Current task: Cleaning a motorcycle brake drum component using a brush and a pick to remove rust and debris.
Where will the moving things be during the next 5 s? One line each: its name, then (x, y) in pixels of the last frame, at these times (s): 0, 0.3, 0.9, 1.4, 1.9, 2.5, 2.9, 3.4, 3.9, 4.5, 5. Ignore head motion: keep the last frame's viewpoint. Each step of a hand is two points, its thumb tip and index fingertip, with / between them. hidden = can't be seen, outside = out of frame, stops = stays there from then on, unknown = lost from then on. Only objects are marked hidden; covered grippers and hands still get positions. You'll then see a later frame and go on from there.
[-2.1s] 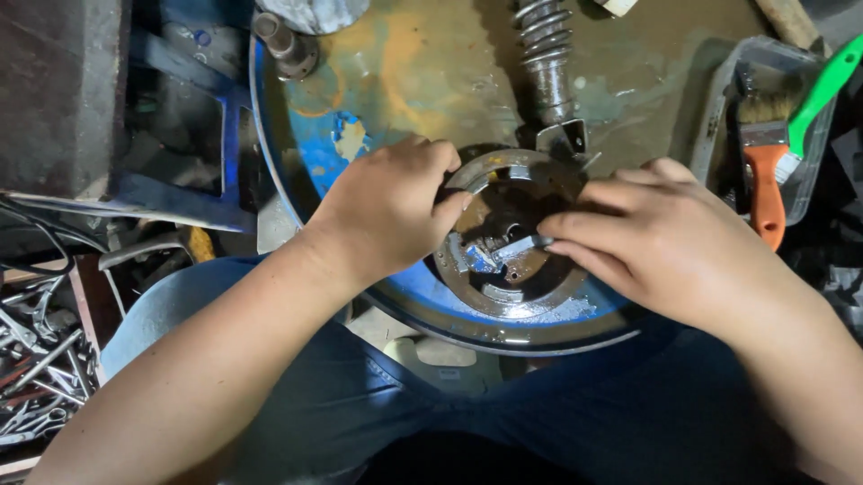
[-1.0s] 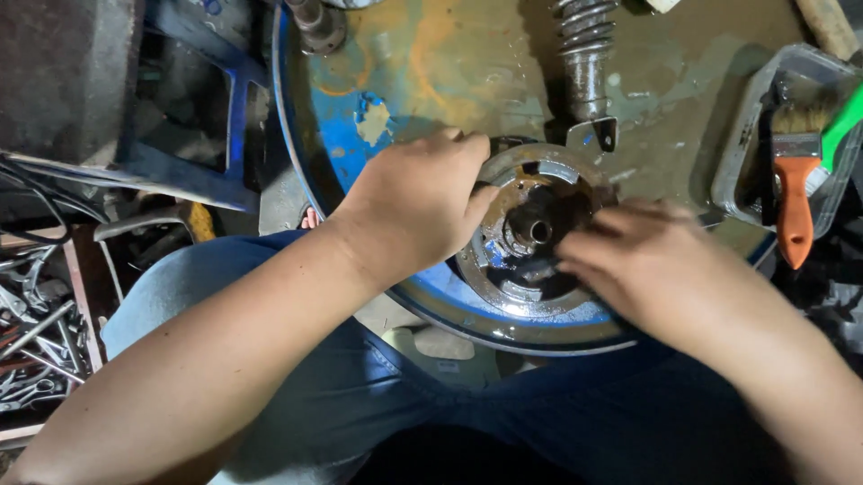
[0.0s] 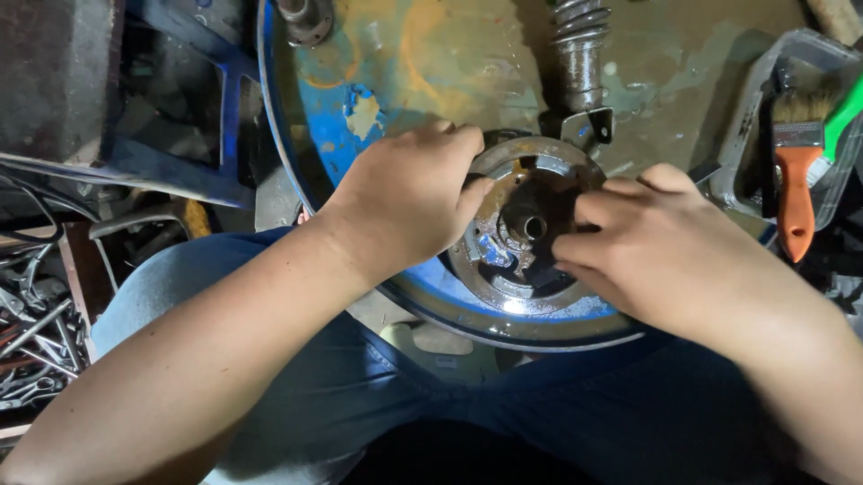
round rusty metal drum: (530, 225) (531, 224) (533, 227) (529, 229) (535, 232) (525, 245) stops
flat dark metal scraper blade: (593, 229) (587, 231) (612, 205) (590, 236) (608, 246) (636, 264) (624, 322) (545, 335) (560, 330) (546, 311) (559, 341)
left hand: (485, 182)/(455, 178) (485, 182)/(454, 182) (486, 183)/(456, 184) (484, 183)/(454, 184) (507, 190)/(471, 185) (471, 194)/(409, 208) (480, 305)/(475, 199) (477, 313)/(491, 206) (473, 310)/(492, 206) (471, 321)/(501, 199) (470, 317)/(504, 201)
right hand: (573, 273)/(578, 269) (572, 284)/(569, 272) (585, 269)/(584, 254) (573, 291)/(569, 273) (622, 268)/(575, 252) (635, 261)/(622, 211) (564, 304)/(554, 287) (518, 297)/(512, 289) (525, 303)/(517, 296) (522, 302)/(512, 284) (534, 307)/(518, 300)

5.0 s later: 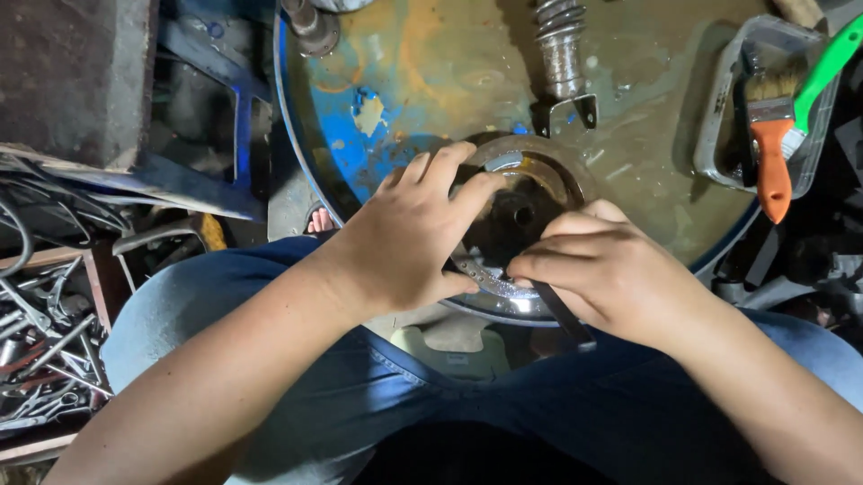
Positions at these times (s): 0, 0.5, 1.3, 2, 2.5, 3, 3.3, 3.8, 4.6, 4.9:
flat dark metal scraper blade: (556, 307) (529, 281) (530, 284) (549, 302) (558, 296) (561, 289) (569, 288) (550, 301) (604, 256) (562, 263)
left hand: (473, 296)/(498, 182) (475, 297)/(501, 183) (471, 295)/(496, 190) (469, 295)/(484, 209) (473, 297)/(480, 213) (472, 298)/(483, 213) (471, 298)/(482, 213) (471, 299)/(481, 213) (501, 308)/(482, 214) (528, 327)/(491, 220)
right hand: (530, 277)/(516, 273) (522, 275)/(510, 265) (520, 271)/(504, 260) (527, 281)/(507, 269) (533, 275)/(516, 268) (520, 321)/(518, 265) (528, 276)/(518, 268) (519, 284)/(510, 266) (549, 245)/(539, 233) (528, 253)/(530, 242)

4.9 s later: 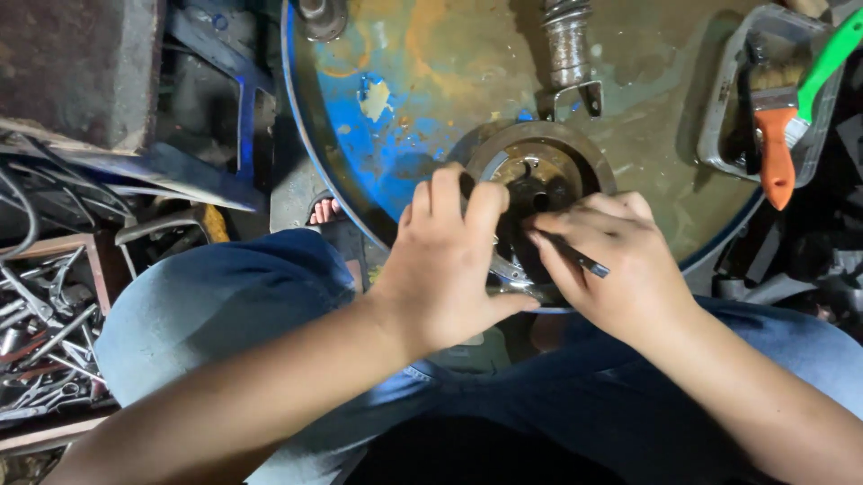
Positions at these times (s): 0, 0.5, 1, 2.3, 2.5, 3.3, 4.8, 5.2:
flat dark metal scraper blade: (566, 248) (529, 250) (547, 283) (539, 273) (554, 281) (552, 289) (674, 143) (668, 163)
left hand: (532, 313)/(496, 204) (488, 290)/(493, 190) (484, 286)/(498, 185) (480, 289)/(501, 190) (484, 294)/(509, 186) (488, 297)/(508, 188) (480, 192)/(478, 115) (484, 198)/(480, 129)
right hand: (533, 238)/(535, 226) (513, 234)/(509, 225) (517, 251)/(503, 225) (542, 275)/(501, 243) (546, 263)/(506, 250) (546, 270)/(513, 254) (611, 154)/(614, 143) (628, 156)/(590, 155)

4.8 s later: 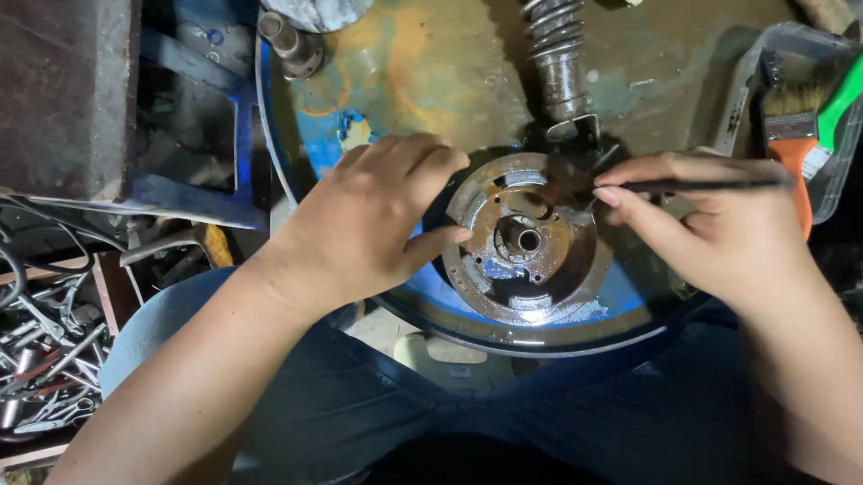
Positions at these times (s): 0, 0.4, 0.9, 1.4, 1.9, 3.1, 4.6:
flat dark metal scraper blade: (674, 186) (665, 213) (621, 181) (560, 203) (606, 166) (595, 178) (598, 262)
left hand: (465, 237)/(460, 158) (470, 242)/(466, 169) (472, 241)/(468, 168) (473, 243)/(470, 170) (477, 249)/(473, 175) (471, 240)/(467, 169) (485, 231)/(475, 166)
right hand: (606, 196)/(610, 182) (621, 206)/(582, 198) (607, 181)/(593, 179) (550, 195)/(543, 215) (595, 156)/(586, 175) (593, 146)/(580, 182) (599, 251)/(579, 257)

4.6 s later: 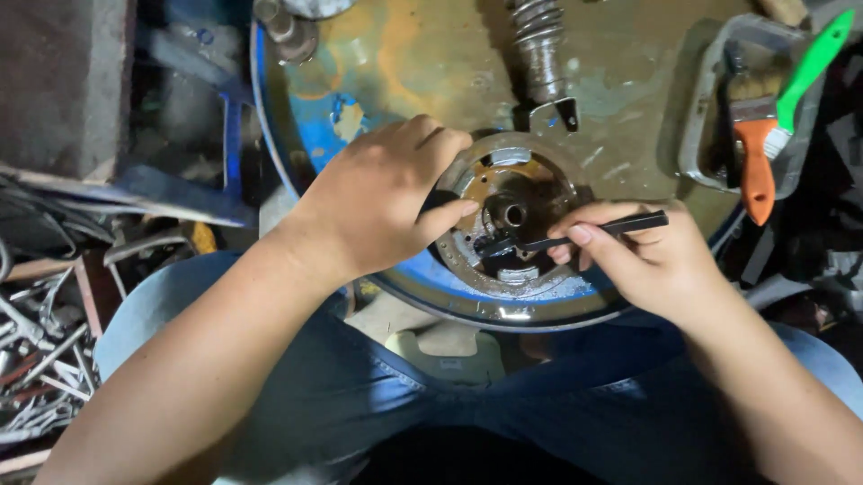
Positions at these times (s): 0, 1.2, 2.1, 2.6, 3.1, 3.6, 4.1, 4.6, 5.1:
flat dark metal scraper blade: (580, 236) (627, 195) (572, 135) (530, 153) (573, 115) (580, 148) (578, 180) (623, 172) (766, 185)
left hand: (472, 207)/(462, 145) (472, 209)/(463, 147) (477, 203)/(459, 148) (478, 196)/(462, 139) (476, 199)/(454, 153) (476, 190)/(446, 167) (477, 187)/(447, 148) (470, 183)/(445, 151) (478, 180)/(456, 121)
right hand: (580, 224)/(562, 232) (624, 169)/(605, 200) (548, 118)/(557, 144) (505, 144)/(547, 169) (545, 101)/(564, 128) (560, 117)/(576, 156) (564, 147)/(568, 184) (630, 134)/(610, 171) (729, 166)/(740, 166)

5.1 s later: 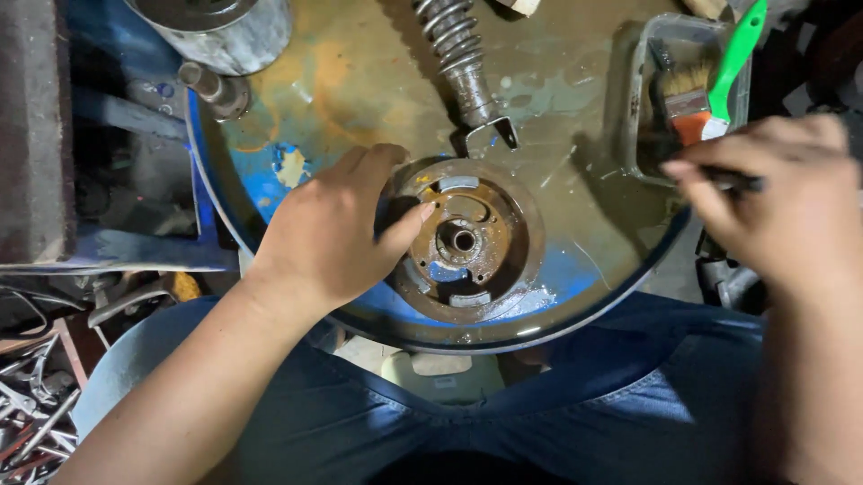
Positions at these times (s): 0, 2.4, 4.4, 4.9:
flat dark metal scraper blade: (717, 175) (649, 125) stops
orange-handled paintbrush: (692, 127) (716, 112) (700, 94) (520, 232)
left hand: (426, 211)/(398, 155) (412, 197)/(388, 154) (404, 199)/(381, 158) (407, 206)/(383, 176)
right hand: (676, 163)/(687, 162) (785, 122)/(774, 119) (783, 113)/(722, 137) (527, 253)/(531, 244)

